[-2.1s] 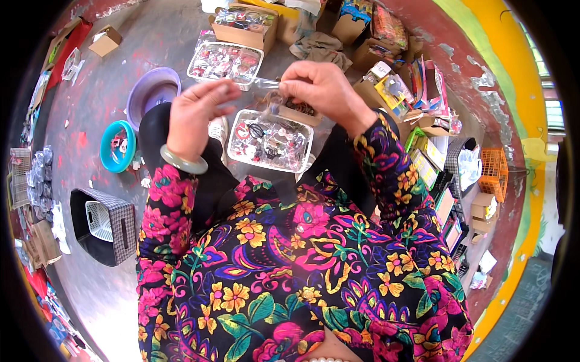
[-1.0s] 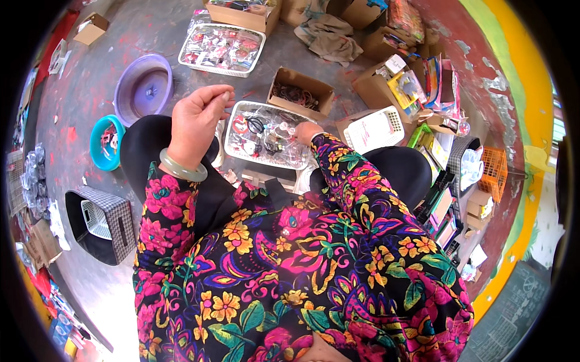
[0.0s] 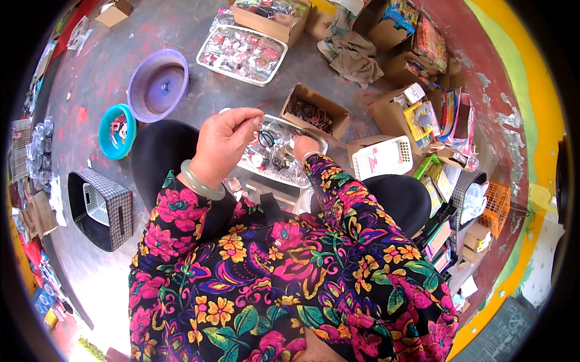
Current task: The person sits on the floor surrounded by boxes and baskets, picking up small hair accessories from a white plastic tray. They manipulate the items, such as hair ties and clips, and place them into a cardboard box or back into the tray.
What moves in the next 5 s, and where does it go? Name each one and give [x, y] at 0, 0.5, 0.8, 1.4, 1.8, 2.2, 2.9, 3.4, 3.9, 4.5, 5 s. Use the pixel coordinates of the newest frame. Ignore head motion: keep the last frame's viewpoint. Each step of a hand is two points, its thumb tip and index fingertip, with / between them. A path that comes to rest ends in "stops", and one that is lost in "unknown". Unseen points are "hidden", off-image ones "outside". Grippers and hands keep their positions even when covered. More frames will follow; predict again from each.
black hair ties with blue beads: [266, 139] [265, 142] [267, 141] [258, 131] [225, 151] [218, 114] [231, 120] [230, 120] [241, 119] [249, 119] [241, 125]
left hand: [255, 120]/[261, 114] [256, 125]/[262, 118] [261, 122]/[267, 116] [253, 98]/[253, 90] [258, 103]/[265, 99] [229, 97]/[236, 90] [233, 104]/[242, 97] [234, 101]/[243, 94] [245, 98]/[254, 91] stops
right hand: [296, 146]/[297, 143] [274, 142]/[276, 139] [277, 142]/[281, 140] [288, 117]/[288, 116] [263, 109]/[262, 108] [294, 134]/[295, 133] [290, 153]/[293, 145] [292, 157]/[293, 158] [321, 163]/[325, 157] [324, 166]/[324, 164] [325, 145]/[327, 145]

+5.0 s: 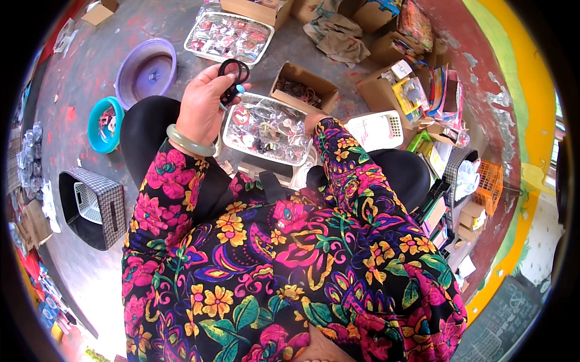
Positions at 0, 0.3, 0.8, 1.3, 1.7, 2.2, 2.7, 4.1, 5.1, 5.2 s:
black hair ties with blue beads: [233, 78] [238, 76] [248, 75] [290, 92] [317, 108] [326, 114] [303, 110] [280, 123] [272, 128] [271, 128]
left hand: [230, 74]/[240, 67] [236, 72]/[246, 65] [246, 70]/[258, 67] [287, 94]/[298, 78] [295, 113]/[304, 103] [303, 111]/[316, 105] [298, 114]/[301, 106] [282, 106]/[290, 105] unknown
right hand: [310, 128]/[312, 128] [306, 136]/[309, 140] [295, 135]/[299, 130] [303, 83]/[298, 82] [335, 102]/[334, 98] [356, 111]/[359, 99] [345, 130]/[351, 87] [401, 116]/[399, 114] [366, 129]/[368, 132] [365, 127]/[367, 129]

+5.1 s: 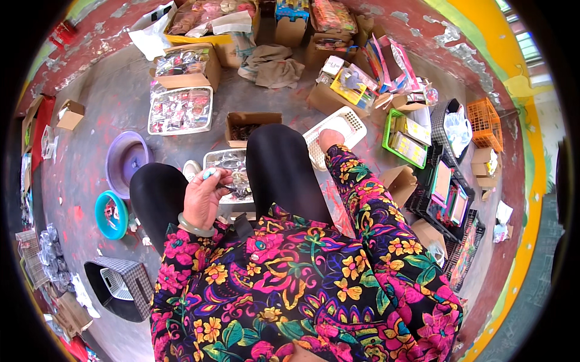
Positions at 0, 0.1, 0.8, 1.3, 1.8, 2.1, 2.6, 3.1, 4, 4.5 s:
black hair ties with blue beads: [218, 181] [217, 182] [216, 183] [215, 185] [215, 185] [214, 183] [226, 180] [207, 188] hidden hidden
small clear bag with red strip: hidden hidden hidden hidden [324, 146] [324, 146] [351, 117] [239, 165] [243, 184] [245, 187]
right hand: [320, 137]/[324, 138] [319, 135]/[323, 137] [322, 135]/[326, 134] [319, 135]/[320, 136] [330, 133]/[330, 134] [334, 133]/[334, 133] [351, 111]/[352, 109] [256, 158]/[255, 157] [246, 173]/[246, 170] [241, 179]/[243, 165]

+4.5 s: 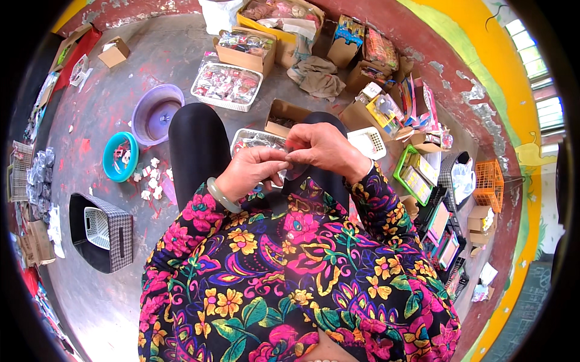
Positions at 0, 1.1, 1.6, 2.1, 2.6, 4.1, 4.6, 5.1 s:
black hair ties with blue beads: hidden [259, 141] [267, 145] [303, 133] [286, 139] [282, 147] [290, 144] [282, 144]
small clear bag with red strip: [292, 167] [253, 121] [256, 121] [272, 135] [274, 138] [274, 151] stops
left hand: [283, 164]/[291, 161] [248, 122]/[260, 122] [252, 127]/[263, 127] [265, 134]/[272, 131] [271, 140]/[278, 131] [273, 142]/[281, 140] [276, 143]/[285, 144] [270, 136]/[281, 141]
right hand: [291, 158]/[295, 146] [275, 144]/[273, 136] [270, 148]/[269, 142] [303, 134]/[299, 130] [288, 142]/[290, 137] [290, 148]/[282, 144] [289, 146]/[285, 142] [288, 136]/[285, 133]

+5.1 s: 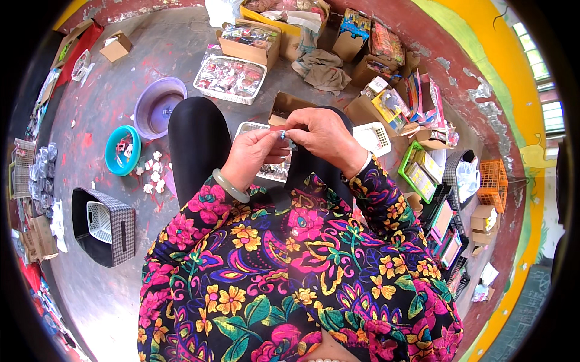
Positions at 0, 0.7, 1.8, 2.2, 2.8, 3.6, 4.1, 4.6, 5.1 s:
black hair ties with blue beads: [287, 138] [288, 142] [285, 143] [286, 139] [287, 133] [281, 125] [276, 127] [287, 145] [292, 123]
small clear bag with red strip: [281, 147] [279, 148] [278, 149] [282, 155] [290, 153] [279, 140] [273, 135] [281, 144] [278, 131]
left hand: [275, 131]/[286, 136] [273, 137]/[283, 134] [277, 138]/[284, 134] [278, 137]/[288, 139] [278, 136]/[287, 134] [269, 125]/[283, 130] [268, 129]/[279, 123] [282, 141]/[292, 136] [267, 131]/[276, 122]
right hand: [293, 131]/[291, 127] [293, 132]/[285, 129] [288, 132]/[285, 129] [291, 143]/[288, 139] [289, 138]/[286, 126] [289, 126]/[287, 122] [285, 129]/[287, 126] [293, 140]/[295, 140] [319, 122]/[313, 105]

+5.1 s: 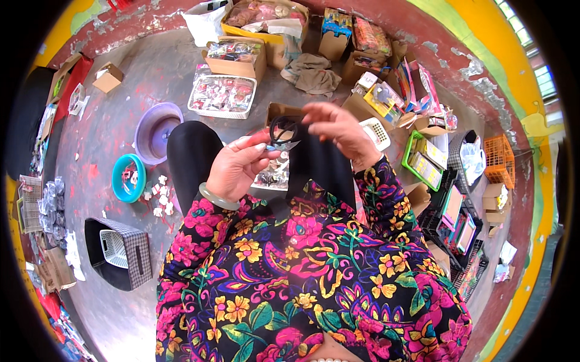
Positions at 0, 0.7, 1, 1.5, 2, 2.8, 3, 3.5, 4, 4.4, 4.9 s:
black hair ties with blue beads: [284, 135] [299, 153] [294, 155] [286, 157] [283, 163] [285, 170] [280, 169] [273, 164] [270, 152] [272, 143] [276, 140]
small clear bag with red strip: [271, 145] [285, 162] [283, 161] [286, 163] [283, 166] [285, 169] [282, 167] [275, 161] [269, 150] [273, 139] [277, 131]
left hand: [260, 146]/[268, 136] [268, 157]/[279, 152] [268, 157]/[279, 151] [273, 154]/[284, 151] [272, 145]/[286, 148] [272, 145]/[285, 153] [267, 143]/[281, 151] [262, 140]/[278, 141] [249, 132]/[267, 132] [264, 142]/[263, 129] [274, 151]/[278, 149]
right hand: [311, 129]/[302, 113] [304, 161]/[285, 144] [300, 162]/[284, 149] [293, 152]/[283, 147] [289, 154]/[282, 148] [285, 151]/[286, 149] [282, 148]/[283, 147] [285, 156]/[277, 145] [280, 139]/[279, 136] [287, 125]/[282, 131] [293, 116]/[286, 121]

